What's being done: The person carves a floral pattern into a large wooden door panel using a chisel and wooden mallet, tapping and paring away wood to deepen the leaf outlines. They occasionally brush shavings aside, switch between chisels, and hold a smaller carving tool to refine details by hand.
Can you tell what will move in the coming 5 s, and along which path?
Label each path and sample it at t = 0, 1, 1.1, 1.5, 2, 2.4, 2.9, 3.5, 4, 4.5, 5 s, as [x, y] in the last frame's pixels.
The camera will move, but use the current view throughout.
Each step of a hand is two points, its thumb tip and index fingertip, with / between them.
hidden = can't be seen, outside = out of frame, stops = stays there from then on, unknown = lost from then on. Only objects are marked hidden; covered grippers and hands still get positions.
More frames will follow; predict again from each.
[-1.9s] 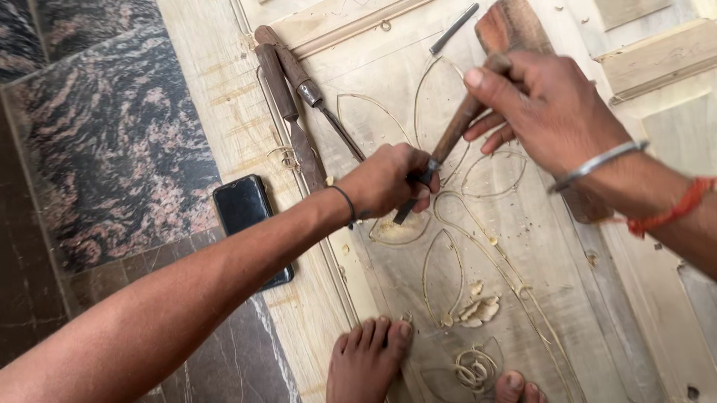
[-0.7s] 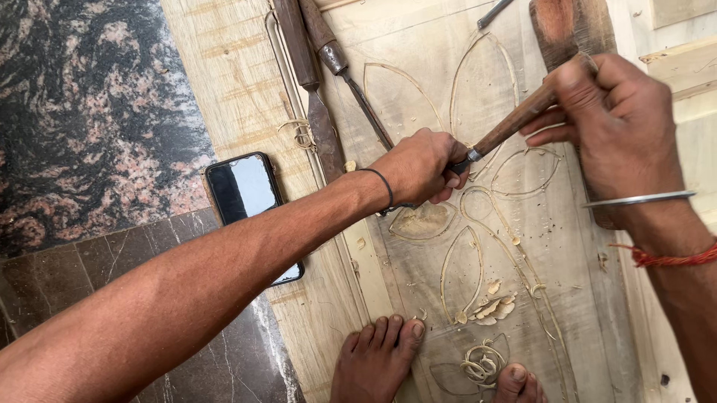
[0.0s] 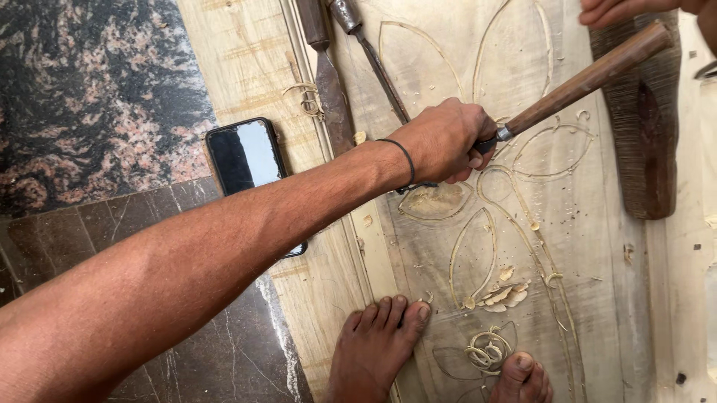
long wooden-handled flat chisel: [524, 121] [510, 124] [508, 121] [501, 122] [493, 118] [482, 120] [466, 114] [442, 108] [434, 112] [441, 111] [435, 117]
left hand: [478, 154]/[469, 165] [462, 165]/[456, 175] [459, 164]/[455, 174] [455, 165]/[451, 175] [449, 165]/[448, 175] [444, 162]/[444, 175] [443, 163]/[436, 174] [432, 160]/[428, 172] [431, 165]/[434, 173] [435, 158]/[430, 168] [428, 165]/[424, 176]
right hand: [528, 347]/[535, 347] [523, 353]/[530, 354] [522, 351]/[530, 353] [521, 350]/[527, 351] [523, 343]/[530, 345] [521, 343]/[528, 344] [518, 346]/[526, 348] [511, 349]/[520, 351] [521, 345]/[529, 349] [521, 344]/[531, 344] [513, 353]/[521, 355]

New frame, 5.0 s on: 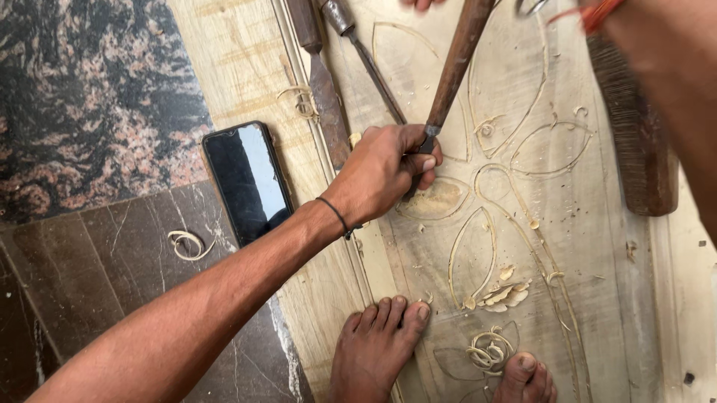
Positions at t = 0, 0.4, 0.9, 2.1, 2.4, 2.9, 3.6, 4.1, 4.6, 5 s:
long wooden-handled flat chisel: [439, 112] [437, 112] [425, 113] [432, 117] [422, 114] [409, 116] [416, 110] [415, 114] [399, 120] [390, 121]
left hand: [433, 161]/[429, 171] [431, 160]/[427, 171] [425, 161]/[423, 170] [427, 165]/[426, 172] [421, 162]/[423, 172] [416, 163]/[417, 173] [420, 158]/[423, 168] [417, 160]/[419, 172] [412, 167]/[418, 171] [408, 170]/[412, 172]
right hand: [523, 352]/[531, 354] [527, 350]/[536, 352] [530, 344]/[538, 347] [454, 340]/[456, 333] [421, 313]/[413, 310] [419, 310]/[405, 314] [413, 314]/[395, 312] [414, 310]/[392, 311] [413, 311]/[394, 314] [415, 309]/[400, 315]

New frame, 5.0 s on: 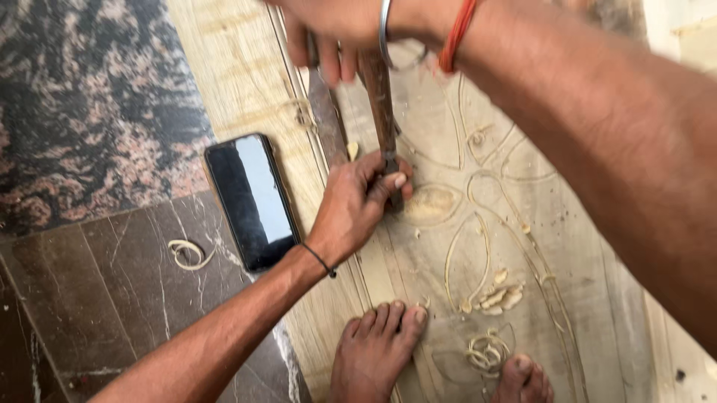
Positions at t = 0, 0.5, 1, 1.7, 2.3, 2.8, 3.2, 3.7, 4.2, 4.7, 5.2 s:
long wooden-handled flat chisel: [384, 130] [382, 133] [476, 104] [605, 117] [629, 136] [552, 194] [558, 217] [563, 206] [565, 215] [584, 214] [585, 222]
left hand: [402, 176]/[406, 178] [400, 178]/[404, 182] [466, 157]/[468, 156] [410, 271]/[428, 236] [435, 271]/[453, 249] [555, 227]/[545, 194] [566, 240]/[554, 225] [575, 230]/[560, 230] [575, 238]/[551, 238] [614, 245]/[572, 247] [611, 244]/[567, 249]
right hand: [412, 311]/[397, 318] [411, 314]/[397, 320] [618, 67]/[566, 23] [654, 87]/[605, 103] [698, 97]/[641, 115] [584, 179]/[549, 191] [587, 204]/[558, 210] outside/[666, 174] [627, 142]/[566, 166] [692, 121]/[592, 160] [553, 382]/[551, 386]

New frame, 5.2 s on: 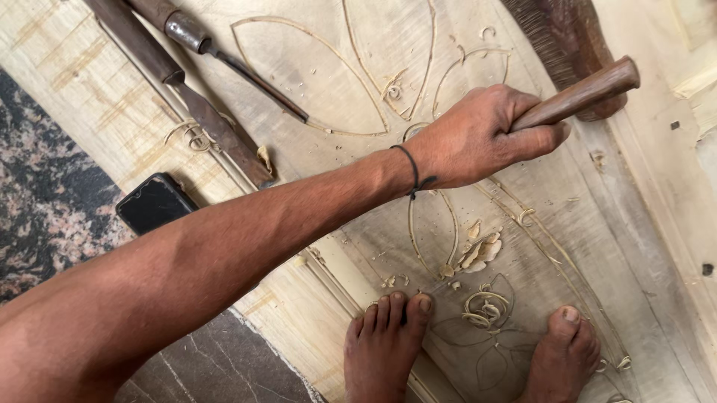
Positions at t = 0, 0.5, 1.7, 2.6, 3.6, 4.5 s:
long wooden-handled flat chisel: [532, 119] [529, 123] [525, 117] [519, 131] stops
left hand: [564, 134]/[524, 155] [558, 138]/[521, 156] [555, 138]/[531, 151] [539, 154]/[506, 171] [543, 153]/[517, 165] [543, 153]/[519, 163]
right hand: [564, 292]/[567, 295] [558, 311]/[569, 308] outside/[577, 39] outside/[556, 23] outside/[526, 54] outside/[546, 40]

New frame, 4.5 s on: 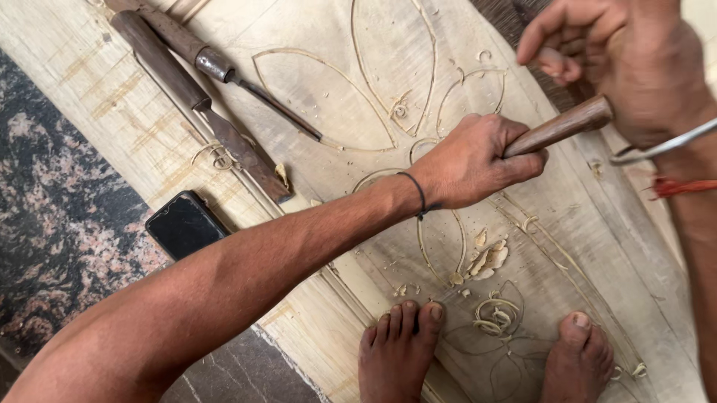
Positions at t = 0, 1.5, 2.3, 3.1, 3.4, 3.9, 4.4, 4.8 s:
long wooden-handled flat chisel: [522, 146] [512, 176] [525, 169] [518, 183] [516, 190] [513, 207] [512, 225] [515, 247]
left hand: [544, 162]/[522, 173] [524, 201]/[502, 206] [540, 192]/[514, 199] [528, 206]/[504, 210] [524, 216]/[503, 218] [519, 234]/[499, 231] [511, 250]/[486, 243] [505, 269]/[492, 255]
right hand: outside/[539, 61] outside/[650, 80] [678, 35]/[574, 88] [672, 38]/[549, 98] [698, 36]/[547, 117] [691, 92]/[553, 143] outside/[570, 160] [552, 194]/[517, 200]

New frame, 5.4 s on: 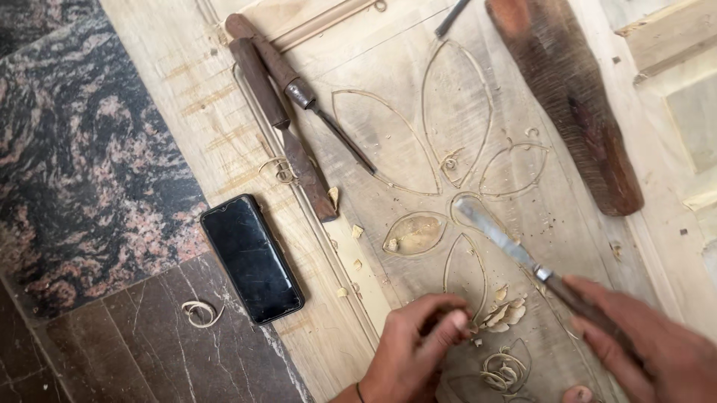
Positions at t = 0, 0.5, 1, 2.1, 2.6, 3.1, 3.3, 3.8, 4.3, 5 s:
long wooden-handled flat chisel: [549, 280] [489, 329] [515, 307] [520, 296] [510, 295] [506, 299] [501, 302] [499, 307] [496, 311] [487, 312]
left hand: [457, 312]/[467, 297] [428, 263]/[444, 267] [443, 252]/[462, 261] [440, 252]/[460, 260] [431, 254]/[451, 260] [429, 257]/[448, 264] stops
right hand: [574, 340]/[568, 293] [521, 374]/[511, 329] [553, 355]/[532, 313] [564, 340]/[536, 299] [557, 345]/[525, 298] [548, 342]/[520, 300] [544, 346]/[518, 305] [532, 347]/[512, 310] [522, 345]/[504, 307] [515, 348]/[497, 305]

